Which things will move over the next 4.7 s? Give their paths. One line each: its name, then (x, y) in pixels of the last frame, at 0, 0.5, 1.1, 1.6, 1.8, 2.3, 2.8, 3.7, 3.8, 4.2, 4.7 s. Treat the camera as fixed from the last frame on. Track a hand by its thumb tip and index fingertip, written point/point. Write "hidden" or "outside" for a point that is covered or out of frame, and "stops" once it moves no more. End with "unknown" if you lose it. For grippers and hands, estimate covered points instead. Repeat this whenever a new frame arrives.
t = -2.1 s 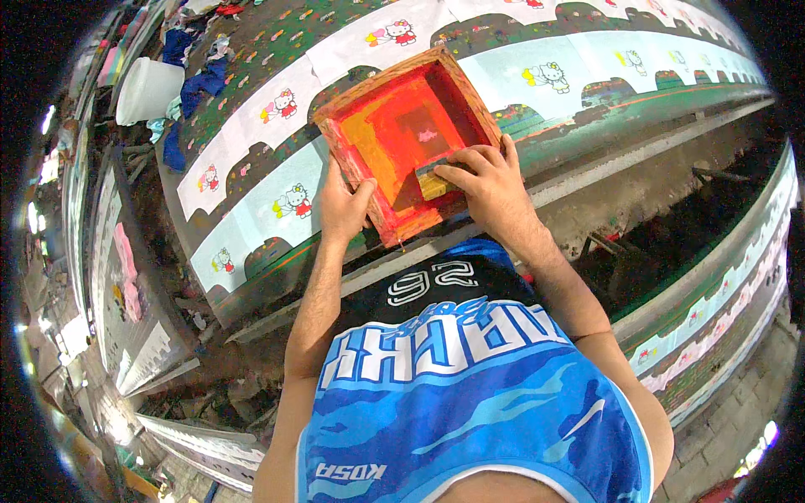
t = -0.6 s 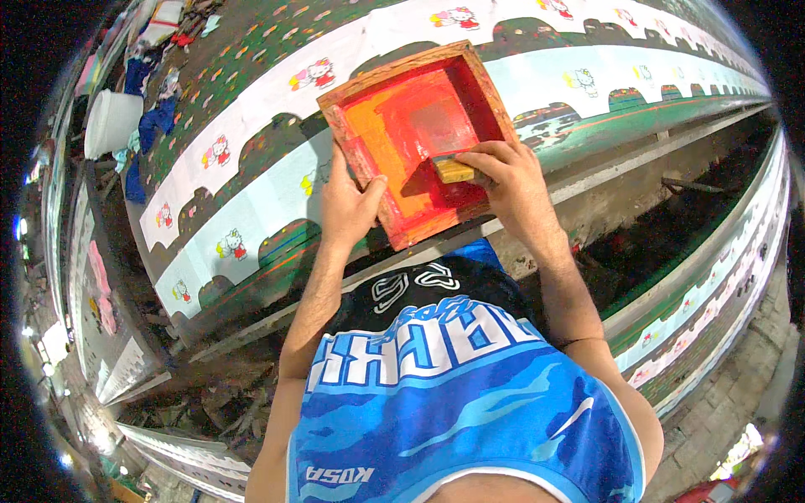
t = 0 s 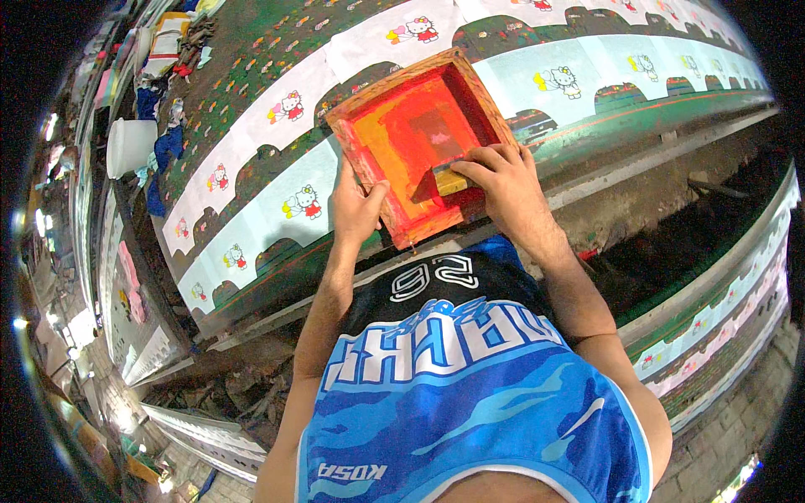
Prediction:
wooden screen printing frame with red ink: (423, 146) (428, 146) (441, 131) (549, 96) (547, 97) (542, 98) (551, 98) (628, 77) (628, 77) (622, 78) (635, 79)
small yellow squeegee: (452, 177) (432, 107) (473, 167) (576, 129) (574, 132) (566, 102) (578, 126) (653, 108) (654, 107) (648, 86) (652, 104)
left hand: (383, 180)/(349, 139) (390, 179)/(355, 137) (401, 167)/(361, 124) (512, 125)/(475, 79) (504, 124)/(469, 80) (508, 122)/(470, 81) (517, 124)/(473, 87) (595, 97)/(566, 50) (593, 97)/(568, 50) (604, 95)/(572, 51) (611, 95)/(582, 51)
right hand: (487, 186)/(459, 165) (455, 108)/(438, 97) (510, 172)/(478, 154) (600, 143)/(582, 121) (597, 147)/(578, 123) (586, 103)/(568, 90) (598, 131)/(578, 113) (666, 122)/(658, 101) (666, 122)/(658, 101) (659, 90)/(645, 77) (666, 111)/(654, 94)

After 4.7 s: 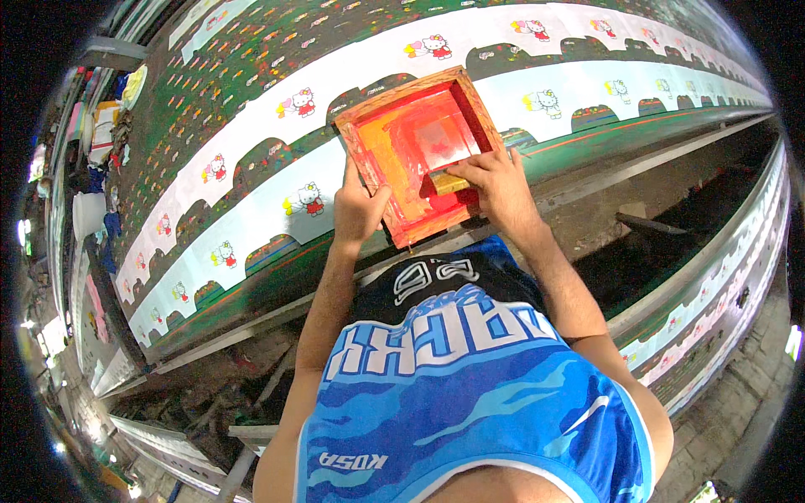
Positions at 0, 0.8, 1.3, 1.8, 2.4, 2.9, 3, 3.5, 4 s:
wooden screen printing frame with red ink: (424, 155) (533, 115) (521, 119) (528, 120) (573, 103) (610, 102) stops
small yellow squeegee: (450, 180) (560, 145) (560, 151) (549, 120) (596, 133) (627, 127) (625, 128) (609, 79) (626, 127)
left hand: (384, 185)/(353, 143) (495, 143)/(458, 96) (489, 144)/(454, 97) (497, 143)/(463, 104) (538, 127)/(506, 77) (583, 118)/(554, 77) stops
right hand: (476, 182)/(453, 166) (576, 154)/(562, 137) (576, 155)/(560, 142) (567, 125)/(550, 109) (611, 146)/(600, 126) (636, 137)/(629, 123) (635, 137)/(628, 124) (617, 81)/(607, 75) (639, 138)/(628, 120)

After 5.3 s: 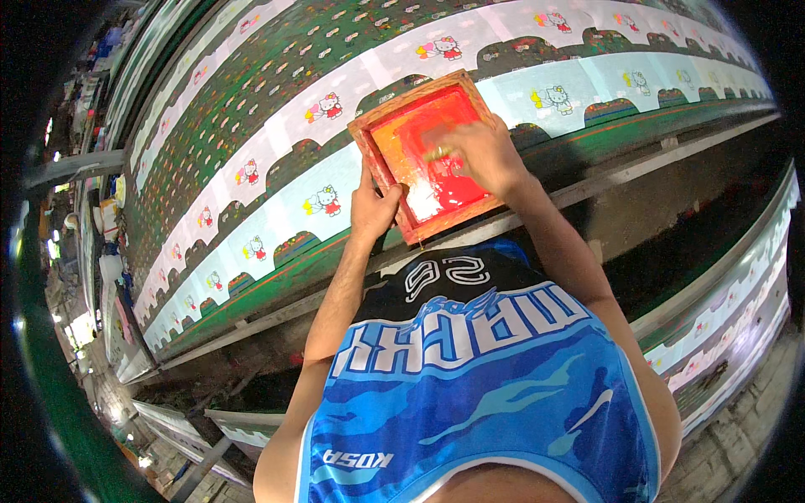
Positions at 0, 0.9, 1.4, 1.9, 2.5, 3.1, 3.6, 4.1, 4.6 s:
wooden screen printing frame with red ink: (433, 153) (450, 145) (552, 112) (548, 112) (535, 117) (540, 116) stops
small yellow squeegee: (443, 153) (476, 176) (572, 140) (567, 141) (545, 104) (563, 135) stops
left hand: (398, 186)/(365, 150) (416, 177)/(376, 137) (516, 137)/(477, 96) (509, 139)/(473, 100) (507, 138)/(469, 100) (510, 138)/(470, 106) (515, 138)/(470, 112) stops
right hand: (461, 158)/(443, 145) (499, 182)/(481, 166) (591, 152)/(575, 132) (583, 153)/(569, 135) (562, 113)/(545, 103) (579, 142)/(562, 128) stops

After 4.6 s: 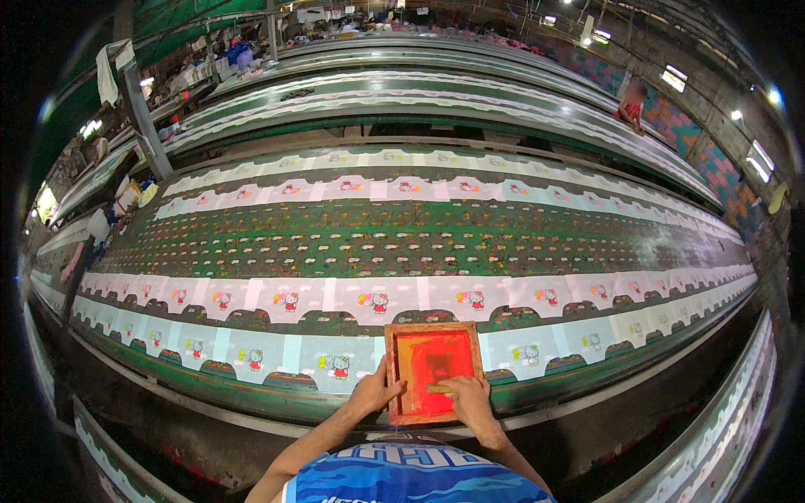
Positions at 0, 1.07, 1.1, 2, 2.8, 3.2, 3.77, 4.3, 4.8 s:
wooden screen printing frame with red ink: (434, 372) (429, 372) (429, 373) (432, 372) (433, 372) (497, 360) (524, 362) (522, 363) (529, 362)
small yellow squeegee: (440, 389) (434, 387) (434, 387) (440, 390) (434, 393) (500, 382) (529, 384) (524, 342) (534, 382)
left hand: (406, 385)/(384, 353) (397, 387)/(384, 363) (398, 386)/(384, 363) (401, 379)/(379, 346) (389, 379)/(376, 348) (455, 375)/(436, 339) (481, 377)/(468, 347) (487, 375)/(469, 343) (491, 340)/(474, 309)
right hand: (449, 396)/(442, 385) (440, 396)/(433, 386) (441, 396)/(434, 385) (449, 397)/(440, 384) (447, 403)/(436, 390) (512, 391)/(502, 379) (541, 392)/(532, 380) (531, 348)/(523, 341) (545, 387)/(535, 376)

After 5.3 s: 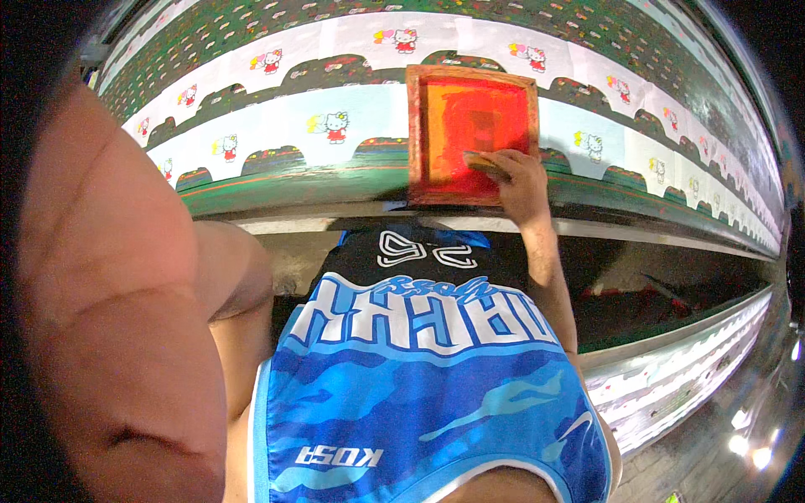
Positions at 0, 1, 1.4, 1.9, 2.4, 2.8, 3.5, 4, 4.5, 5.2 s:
wooden screen printing frame with red ink: (472, 136) (472, 136) (467, 140) (542, 140) (571, 152) stops
small yellow squeegee: (483, 162) (471, 165) (474, 168) (556, 171) (584, 180) (583, 184) (593, 166) (591, 137) (585, 173) (572, 183)
right hand: (491, 170)/(485, 155) (491, 174)/(474, 157) (493, 179)/(478, 160) (568, 183)/(557, 164) (595, 192)/(586, 175) (595, 196)/(585, 179) (606, 175)/(597, 159) (606, 147)/(595, 131) (590, 182)/(590, 167) (589, 188)/(575, 175)

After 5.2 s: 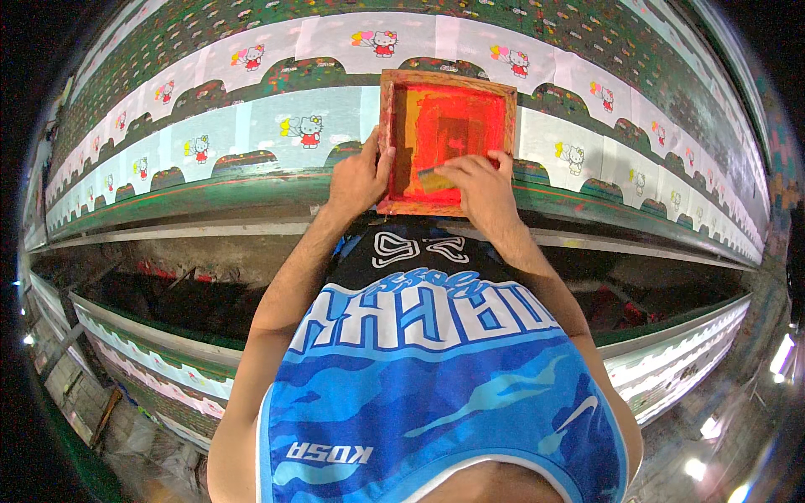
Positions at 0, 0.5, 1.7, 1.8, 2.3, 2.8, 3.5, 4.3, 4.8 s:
wooden screen printing frame with red ink: (445, 143) (444, 143) (540, 156) (551, 159) (541, 157) (551, 160) (557, 162) (622, 181) (610, 176)
small yellow squeegee: (436, 179) (464, 102) (553, 190) (563, 192) (559, 181) (573, 143) (563, 192) (624, 208) (627, 194)
left hand: (390, 150)/(376, 127) (390, 148)/(377, 124) (493, 160)/(475, 110) (507, 164)/(492, 113) (506, 165)/(491, 116) (516, 166)/(496, 120) (516, 163)/(494, 115) (592, 182)/(590, 141) (588, 180)/(587, 137)
right hand: (461, 183)/(440, 168) (482, 112)/(469, 99) (562, 205)/(559, 186) (572, 207)/(569, 189) (564, 201)/(568, 184) (583, 156)/(577, 141) (575, 207)/(571, 189) (628, 222)/(630, 206) (633, 199)/(631, 187)

